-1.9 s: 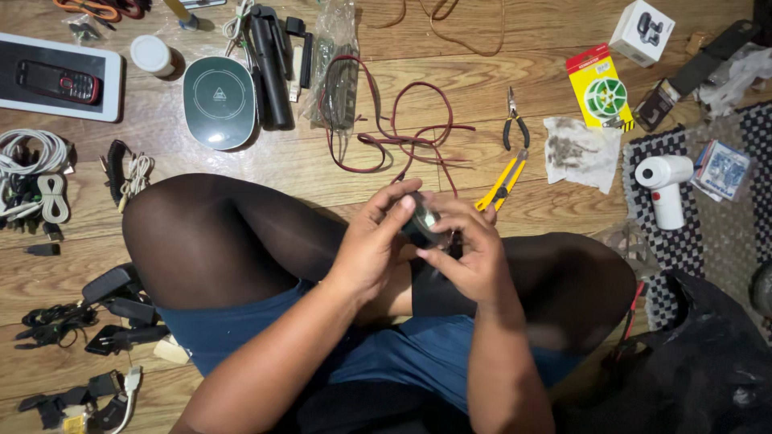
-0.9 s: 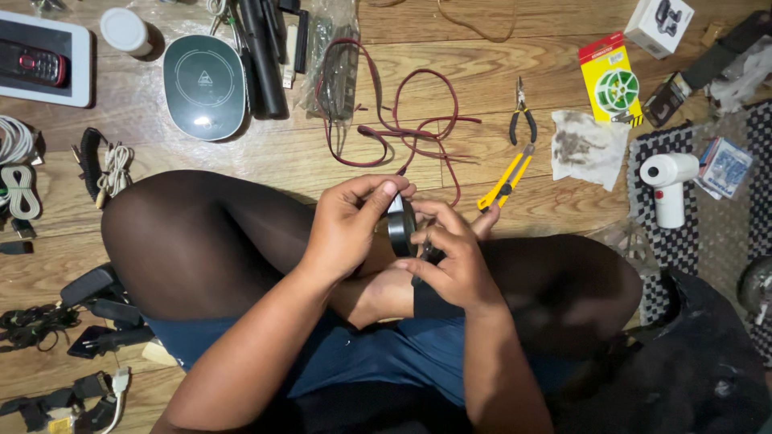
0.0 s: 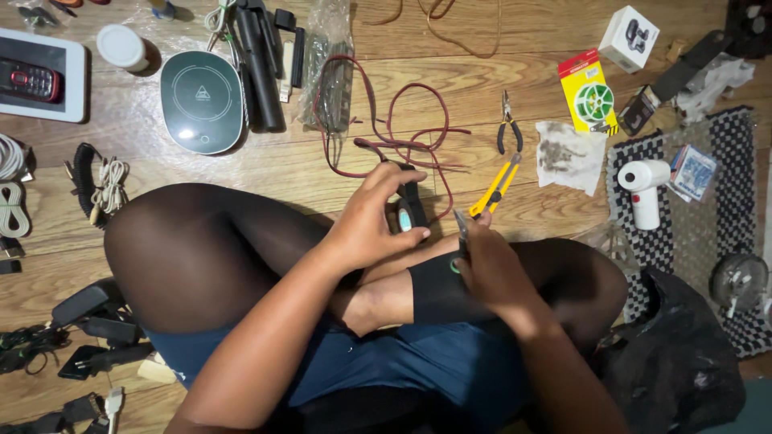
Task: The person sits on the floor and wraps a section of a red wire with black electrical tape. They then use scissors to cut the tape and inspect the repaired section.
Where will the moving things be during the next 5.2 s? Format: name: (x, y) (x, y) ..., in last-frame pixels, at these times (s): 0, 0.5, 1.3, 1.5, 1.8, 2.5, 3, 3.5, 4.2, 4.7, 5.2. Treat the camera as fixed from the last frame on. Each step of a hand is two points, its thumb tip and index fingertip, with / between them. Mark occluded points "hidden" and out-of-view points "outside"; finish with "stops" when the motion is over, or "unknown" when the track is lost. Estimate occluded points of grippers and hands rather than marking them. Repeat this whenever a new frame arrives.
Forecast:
black electrical tape roll: (410, 217) (414, 230) (416, 244) (415, 245) (408, 232) (475, 55) (477, 74) (481, 109) stops
green-and-black scissors: (462, 241) (479, 228) (463, 239) (466, 234) (498, 200) (518, 68) (533, 86) stops
strip of black tape: hidden hidden hidden (427, 201) (409, 163) (478, 42) (445, 27) (455, 146) (445, 166) (448, 152) (409, 183)
red wire: (394, 133) (394, 133) (394, 133) (394, 133) (394, 133) (394, 133) (394, 133) (394, 133) (394, 133) (382, 150) (388, 134)
left hand: (422, 235)/(420, 175) (419, 258)/(431, 191) (417, 275)/(444, 206) (416, 273)/(444, 199) (415, 251)/(423, 161) (464, 91)/(487, 47) (409, 24)/(447, 17) (447, 202)/(466, 158) (436, 249)/(454, 198) (290, 126)/(291, 139) (356, 154)/(343, 146)
right hand: (456, 262)/(461, 220) (489, 242)/(466, 202) (481, 278)/(459, 244) (480, 265)/(464, 245) (500, 203)/(480, 194) (501, 83)/(513, 92) (445, 98)/(457, 67) (527, 125)/(496, 104) (448, 169)/(443, 163) (450, 154)/(450, 143) (412, 186)/(407, 171)

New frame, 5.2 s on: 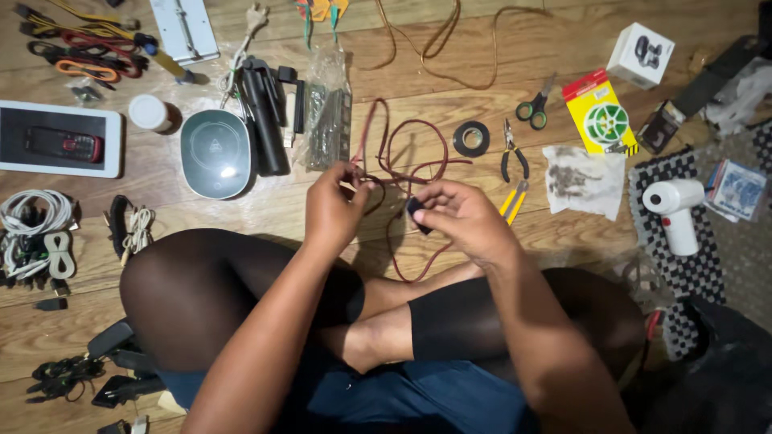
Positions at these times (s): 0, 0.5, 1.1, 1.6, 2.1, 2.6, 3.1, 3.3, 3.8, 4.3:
strip of black tape: (417, 213) (418, 215) (424, 222) (430, 234) (432, 243) (436, 249) (430, 247) (429, 245) (424, 239) (415, 235)
red wire: (402, 166) (421, 175) (422, 176) (427, 181) (429, 183) (430, 186) stops
left hand: (371, 187)/(358, 180) (394, 215)/(393, 196) (397, 211)/(407, 201) (408, 224)/(421, 208) (411, 235)/(425, 215) (409, 242)/(424, 225) (408, 243)/(412, 231) (403, 242)/(408, 229) (403, 227)/(411, 232) (403, 229)/(402, 234)
right hand: (420, 217)/(416, 203) (416, 217)/(402, 196) (425, 220)/(415, 209) (428, 227)/(416, 222) (425, 233)/(415, 231) (429, 241)/(419, 243) (427, 239)/(413, 235) (428, 241)/(413, 233) (428, 241)/(417, 230) (421, 249)/(414, 227)

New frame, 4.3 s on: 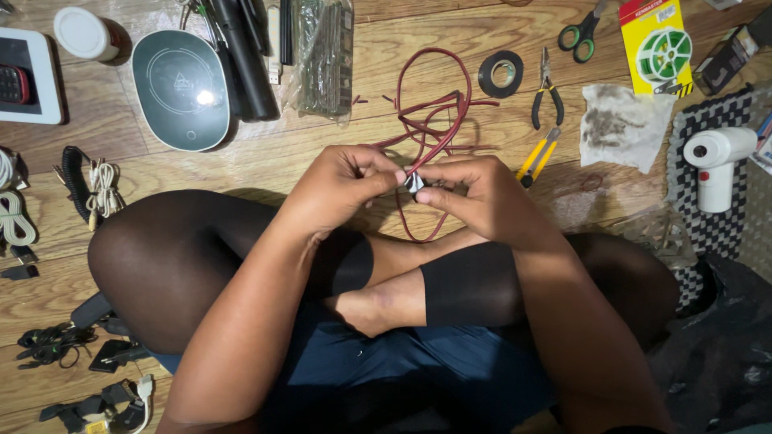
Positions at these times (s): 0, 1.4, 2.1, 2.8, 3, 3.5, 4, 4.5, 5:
strip of black tape: (415, 183) (409, 166) (413, 168) (411, 149) (414, 163) (436, 153) (438, 161) (438, 182) (443, 167)
red wire: (432, 123) (428, 132) (431, 131) (428, 129) (427, 130) (419, 132) stops
left hand: (401, 177)/(400, 183) (411, 201)/(403, 188) (422, 187)/(410, 189) (412, 177)/(411, 183) (418, 182)/(416, 189) (413, 182)/(402, 178) (429, 185)/(439, 139) (433, 181)/(428, 185) (437, 191)/(422, 197)
right hand: (422, 200)/(414, 173) (433, 193)/(437, 188) (430, 194)/(432, 183) (430, 197)/(422, 189) (429, 197)/(428, 191) (444, 171)/(448, 168) (444, 182)/(447, 181) (447, 180)/(446, 179) (457, 161)/(460, 164)

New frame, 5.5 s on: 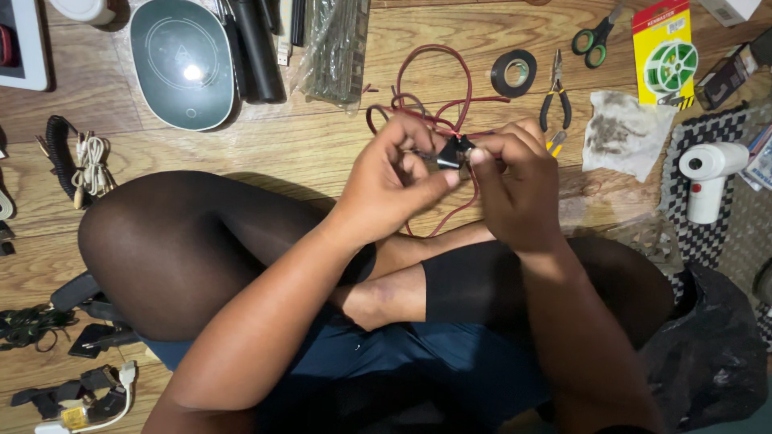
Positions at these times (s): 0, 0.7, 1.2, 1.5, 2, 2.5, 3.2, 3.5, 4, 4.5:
strip of black tape: (451, 153) (449, 151) (436, 158) (434, 162) (421, 167) (436, 156) (412, 127) (413, 132) (409, 133) (449, 137)
left hand: (454, 178)/(429, 151) (437, 173)/(422, 171) (427, 178)/(407, 195) (425, 183)/(407, 204) (446, 178)/(434, 175) (423, 179)/(413, 165) (433, 149)/(425, 163) (435, 156)/(431, 167) (438, 141)/(394, 154) (437, 163)/(433, 157)
right hand: (474, 149)/(475, 152) (469, 149)/(476, 150) (470, 142)/(482, 148) (465, 145)/(477, 154) (449, 174)/(455, 170) (462, 173)/(460, 179) (441, 180)/(444, 168) (449, 179)/(450, 172) (446, 178)/(452, 170) (465, 159)/(468, 157)

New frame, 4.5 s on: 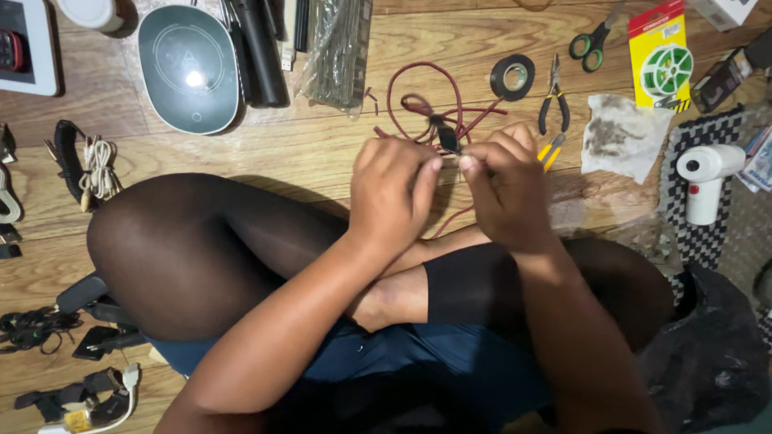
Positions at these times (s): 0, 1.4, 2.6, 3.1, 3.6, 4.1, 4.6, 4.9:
strip of black tape: (448, 137) (442, 158) (451, 183) (427, 158) (430, 165) (431, 164) (424, 142) (448, 123)
red wire: (434, 117) (435, 122) (440, 124) (450, 122) (451, 121) (456, 121) (449, 118) (437, 116)
left hand: (436, 162)/(432, 157) (441, 187)/(423, 165) (453, 193)/(458, 168) (436, 153)/(424, 152) (437, 162)/(424, 160) (438, 172)/(430, 149) (426, 159)/(391, 110) (446, 192)/(445, 177)
right hand: (463, 159)/(466, 157) (478, 151)/(480, 163) (471, 168)/(468, 181) (459, 180)/(462, 168) (458, 184)/(453, 179) (449, 185)/(455, 176) (453, 175)/(457, 169) (468, 157)/(471, 160)

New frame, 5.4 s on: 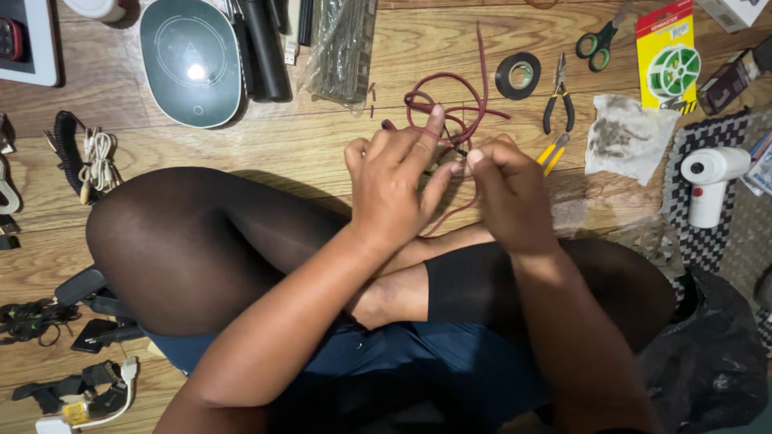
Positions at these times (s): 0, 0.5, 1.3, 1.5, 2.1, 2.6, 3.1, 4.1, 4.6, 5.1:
strip of black tape: (458, 152) (457, 155) (445, 150) (451, 152) (451, 161) (434, 163) (438, 135) (464, 159) (478, 161) (470, 174)
left hand: (452, 169)/(440, 109) (456, 159)/(436, 133) (430, 168)/(421, 155) (428, 174)/(430, 155) (443, 182)/(434, 177) (434, 161)/(411, 164) (421, 136)/(401, 91) (432, 180)/(443, 156) (436, 180)/(469, 153) (449, 195)/(467, 174)
right hand: (471, 157)/(468, 175) (477, 160)/(474, 180) (472, 143)/(476, 160) (471, 140)/(477, 158) (465, 152)/(473, 165) (460, 179)/(457, 168) (467, 161)/(472, 158) (488, 156)/(494, 168) (489, 158)/(494, 181) (480, 163)/(484, 188)

